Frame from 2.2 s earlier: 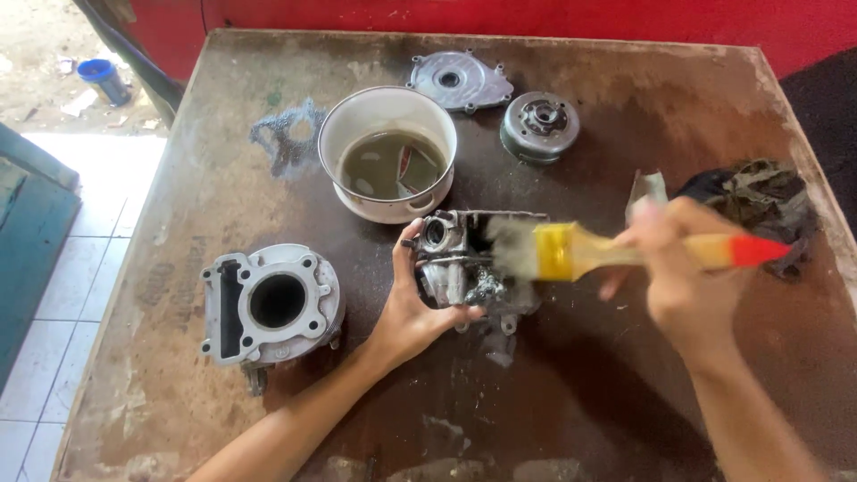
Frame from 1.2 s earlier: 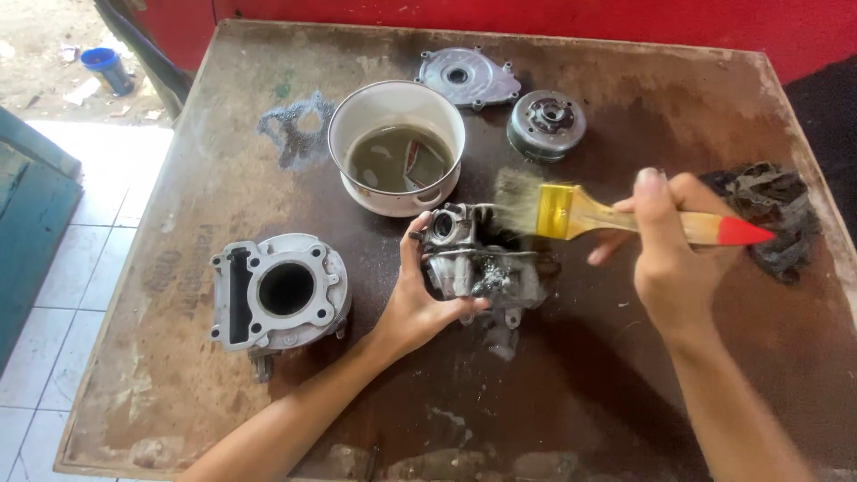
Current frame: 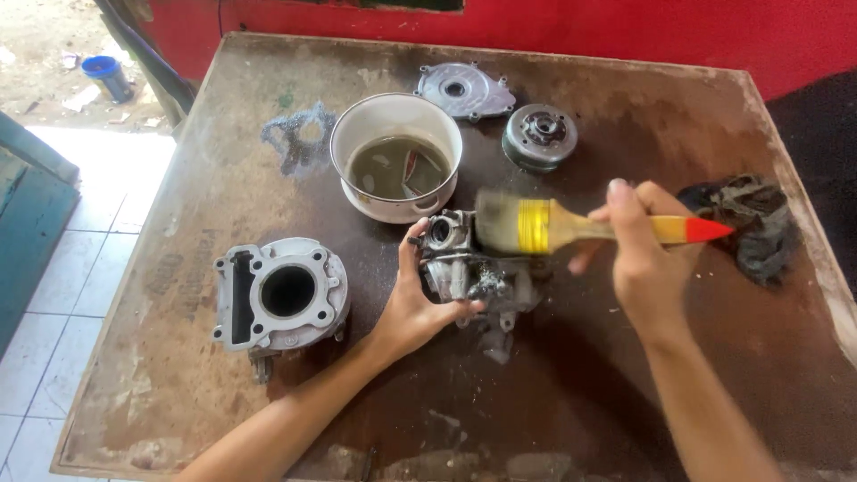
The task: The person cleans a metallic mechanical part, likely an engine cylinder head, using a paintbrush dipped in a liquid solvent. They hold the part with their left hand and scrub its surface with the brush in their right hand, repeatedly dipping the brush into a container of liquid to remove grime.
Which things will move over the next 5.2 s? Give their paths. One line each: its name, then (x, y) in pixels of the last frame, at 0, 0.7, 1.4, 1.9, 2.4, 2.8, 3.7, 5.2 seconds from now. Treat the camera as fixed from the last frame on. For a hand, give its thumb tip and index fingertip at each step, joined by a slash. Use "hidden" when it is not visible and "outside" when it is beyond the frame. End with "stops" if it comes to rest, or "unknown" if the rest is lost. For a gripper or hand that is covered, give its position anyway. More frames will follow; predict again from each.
wooden paintbrush with yellow ferrule and red tip: (592, 228) (584, 243) (585, 260) (618, 268) (638, 243) (614, 261) (477, 270) (567, 262)
right hand: (614, 198)/(601, 235) (628, 213)/(606, 241) (595, 239)/(588, 267) (665, 241)/(644, 267) (690, 224)/(666, 253) (647, 237)/(627, 261) (473, 255)/(498, 272) (587, 229)/(578, 260)

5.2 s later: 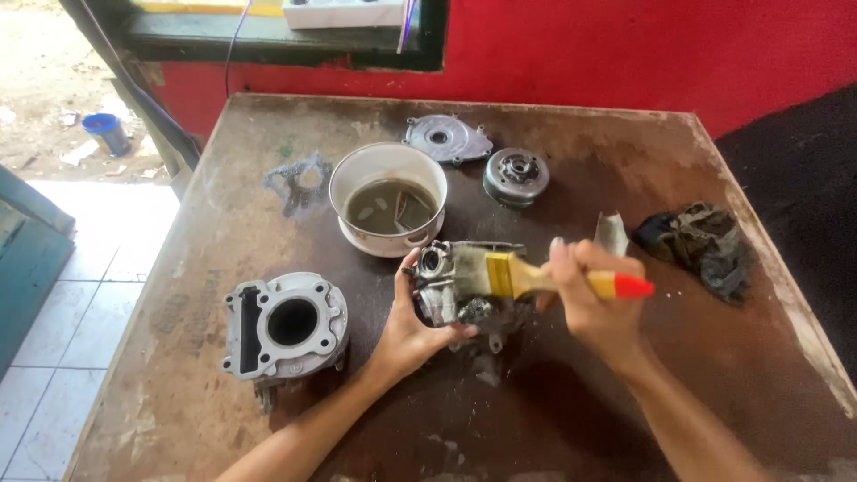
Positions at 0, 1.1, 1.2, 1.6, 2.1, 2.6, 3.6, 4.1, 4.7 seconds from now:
wooden paintbrush with yellow ferrule and red tip: (544, 278) (586, 299) (552, 325) (575, 314) (553, 337) (595, 335) (587, 344) (605, 337) (606, 353)
right hand: (558, 250)/(553, 277) (605, 281)/(594, 302) (583, 303)/(576, 309) (578, 303)/(567, 310) (575, 322)/(574, 340) (620, 323)/(599, 346) (622, 333)/(609, 350) (621, 327)/(606, 345) (628, 338)/(608, 359)

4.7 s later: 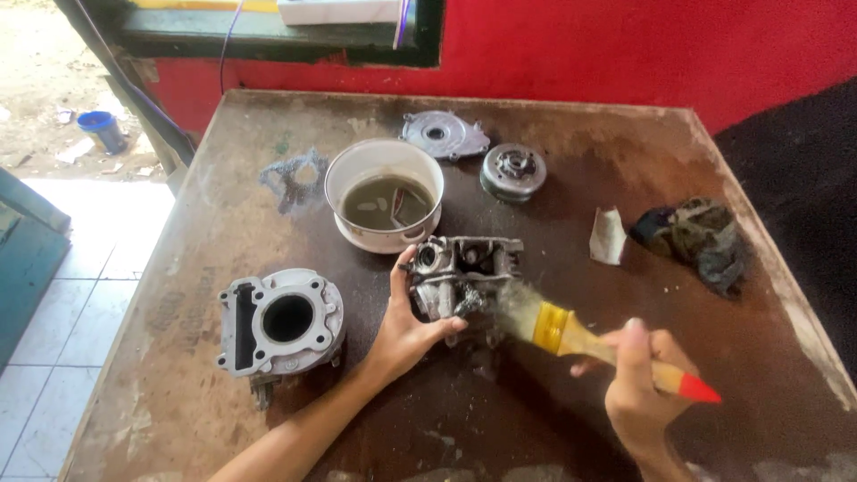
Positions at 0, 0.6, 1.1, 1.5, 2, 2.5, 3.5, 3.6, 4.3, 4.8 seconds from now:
wooden paintbrush with yellow ferrule and red tip: (600, 347) (618, 333) (597, 334) (612, 327) (600, 311) (605, 271) (579, 279) (605, 274) (541, 259) (561, 258)
right hand: (622, 332)/(602, 353) (637, 322)/(626, 348) (616, 319)/(606, 336) (634, 310)/(619, 335) (634, 289)/(618, 314) (646, 259)/(626, 288) (602, 253)/(589, 281) (627, 245)/(608, 272) (565, 223)/(559, 258) (572, 230)/(562, 262)

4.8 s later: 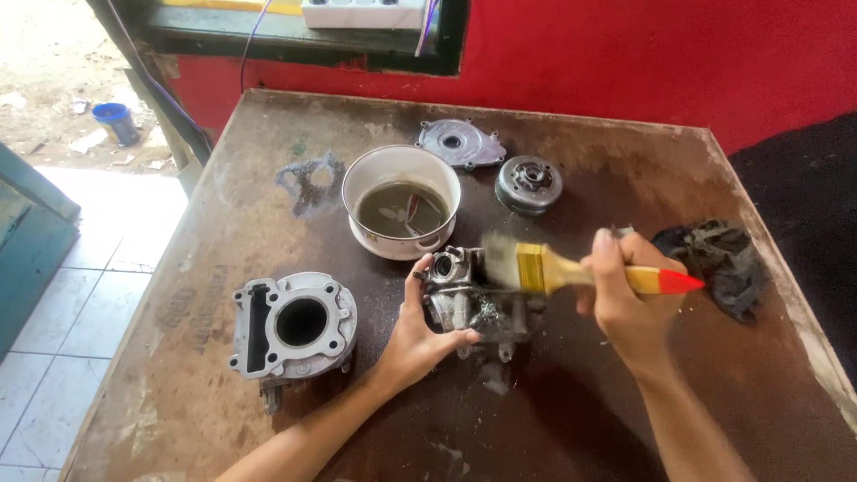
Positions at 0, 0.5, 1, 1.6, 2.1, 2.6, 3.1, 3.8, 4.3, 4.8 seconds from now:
wooden paintbrush with yellow ferrule and red tip: (581, 273) (551, 290) (528, 297) (540, 298) (573, 277) (575, 263) (430, 158) (604, 228) (623, 290) (629, 283)
left hand: (479, 337)/(428, 253) (479, 336)/(431, 252) (479, 338)/(430, 254) (478, 337)/(430, 253) (477, 336)/(428, 252) (479, 334)/(428, 251) (480, 335)/(428, 249) (482, 334)/(449, 257) stops
right hand: (595, 246)/(582, 277) (553, 266)/(554, 297) (542, 276)/(538, 291) (555, 274)/(554, 294) (603, 247)/(589, 272) (584, 235)/(575, 266) (416, 133)/(429, 152) (629, 189)/(618, 216) (643, 272)/(633, 288) (654, 268)/(636, 283)

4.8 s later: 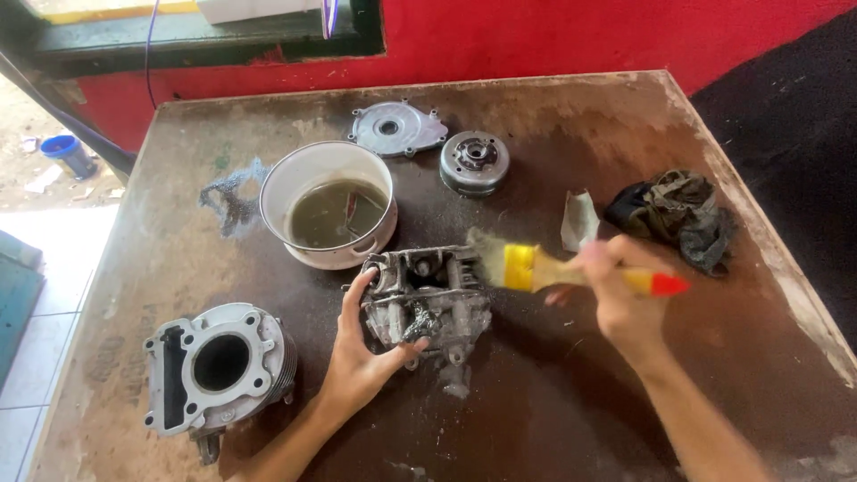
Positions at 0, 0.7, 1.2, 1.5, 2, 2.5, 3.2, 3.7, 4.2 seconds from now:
wooden paintbrush with yellow ferrule and red tip: (568, 273) (564, 288) (494, 300) (476, 297) (459, 290) (491, 269) (476, 298) (480, 283) (504, 263)
left hand: (419, 348)/(371, 271) (415, 354)/(343, 264) (419, 356)/(357, 268) stops
right hand: (591, 254)/(577, 272) (592, 263)/(575, 282) (504, 274)/(507, 291) (482, 269)/(479, 294) (468, 271)/(468, 288) (496, 242)/(496, 271) (477, 277)/(481, 303) (479, 261)/(476, 285) (512, 231)/(516, 267)

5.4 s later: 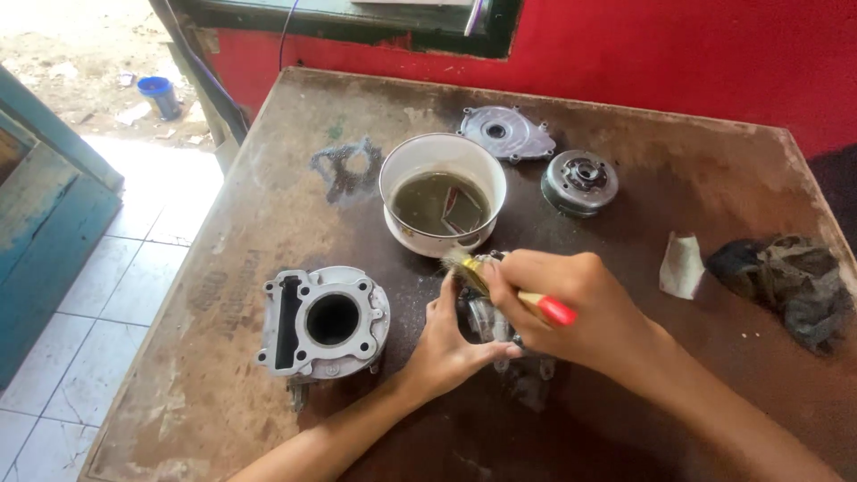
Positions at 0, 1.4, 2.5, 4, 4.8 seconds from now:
wooden paintbrush with yellow ferrule and red tip: (503, 287) (560, 305) (655, 335) (668, 357) (680, 337)
grimy metal cylinder head: (498, 319) (517, 316) (520, 317) (525, 318) (533, 333)
left hand: (515, 356)/(460, 265) (515, 362)/(448, 255) (514, 358)/(460, 258) (519, 349)/(476, 251) (529, 306)/(509, 257)
right hand: (489, 274)/(514, 289) (557, 277)/(568, 315) (680, 310)/(667, 343) (693, 324)/(673, 353) (721, 312)/(695, 338)

